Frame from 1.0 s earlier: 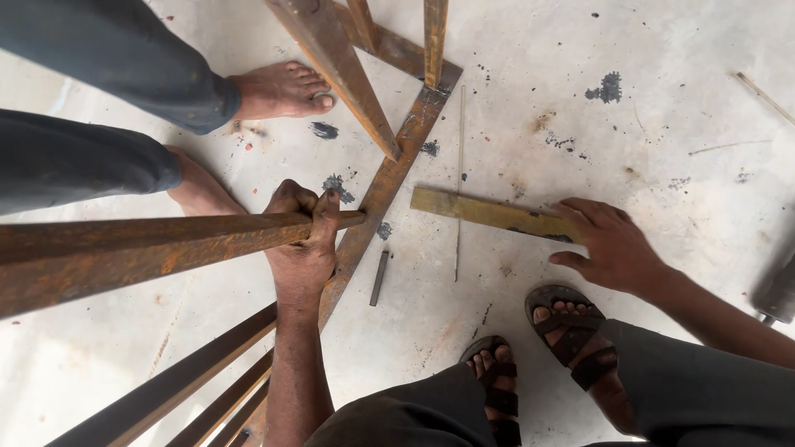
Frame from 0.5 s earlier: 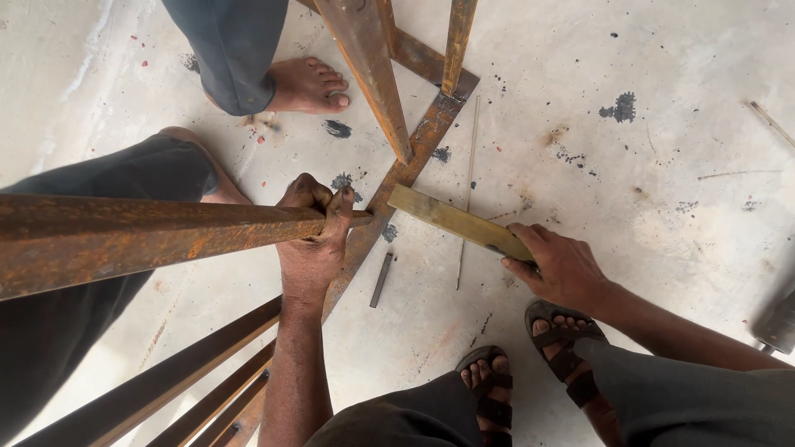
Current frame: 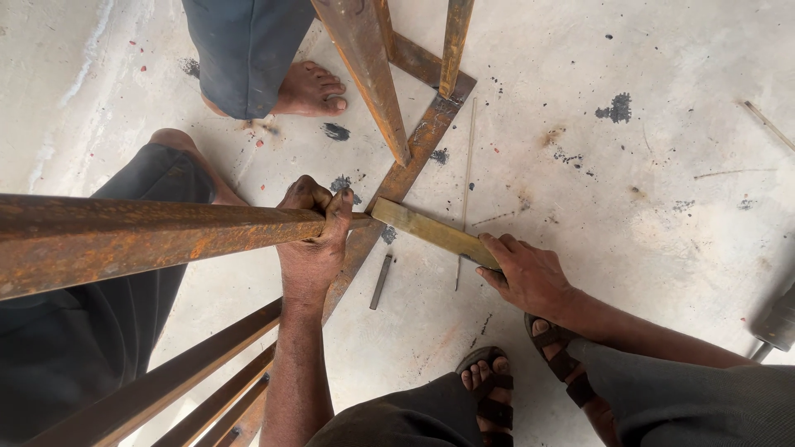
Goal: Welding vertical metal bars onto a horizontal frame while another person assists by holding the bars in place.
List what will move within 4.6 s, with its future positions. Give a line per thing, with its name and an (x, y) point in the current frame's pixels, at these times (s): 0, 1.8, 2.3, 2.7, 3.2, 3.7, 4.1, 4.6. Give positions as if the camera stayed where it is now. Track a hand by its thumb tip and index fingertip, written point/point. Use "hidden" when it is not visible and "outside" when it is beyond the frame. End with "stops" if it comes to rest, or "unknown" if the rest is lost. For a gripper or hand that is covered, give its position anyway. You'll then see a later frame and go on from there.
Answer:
yellowish flat metal bar: (441, 236) (491, 205) stops
welding electrode holder: (778, 317) (778, 317) (774, 215) (564, 174) (538, 175) (539, 177) stops
left hand: (353, 192)/(332, 219) (323, 207)/(307, 232) (343, 179)/(323, 205) (343, 178)/(324, 206) (349, 185)/(327, 204) (347, 190)/(323, 209) (352, 187)/(330, 206) (352, 183)/(332, 205)

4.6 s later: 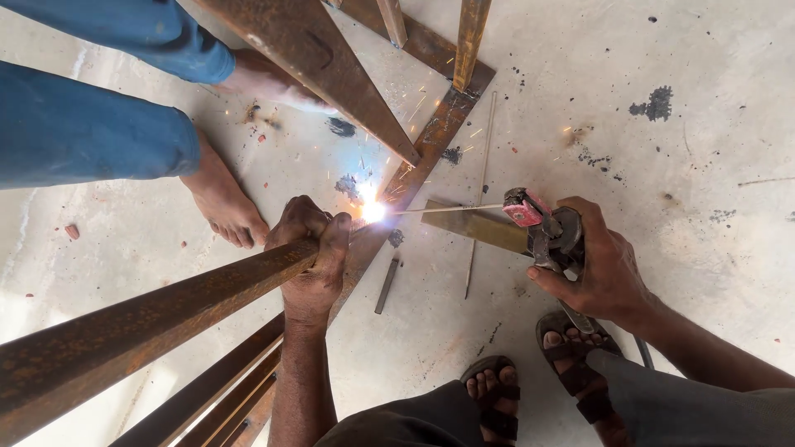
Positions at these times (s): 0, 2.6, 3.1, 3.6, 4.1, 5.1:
yellowish flat metal bar: (501, 235) (501, 235) (501, 235) (446, 223) (536, 220) (440, 227)
welding electrode holder: (554, 241) hidden (762, 31) (586, 374) stops
small dark metal piece: (388, 286) (388, 286) (388, 286) (362, 265) (350, 211) hidden
left hand: (347, 216)/(325, 239) (295, 212)/(285, 236) (353, 279)/(325, 271) (374, 246)/(369, 245) (390, 178)/(379, 162) (337, 229)/(324, 213)

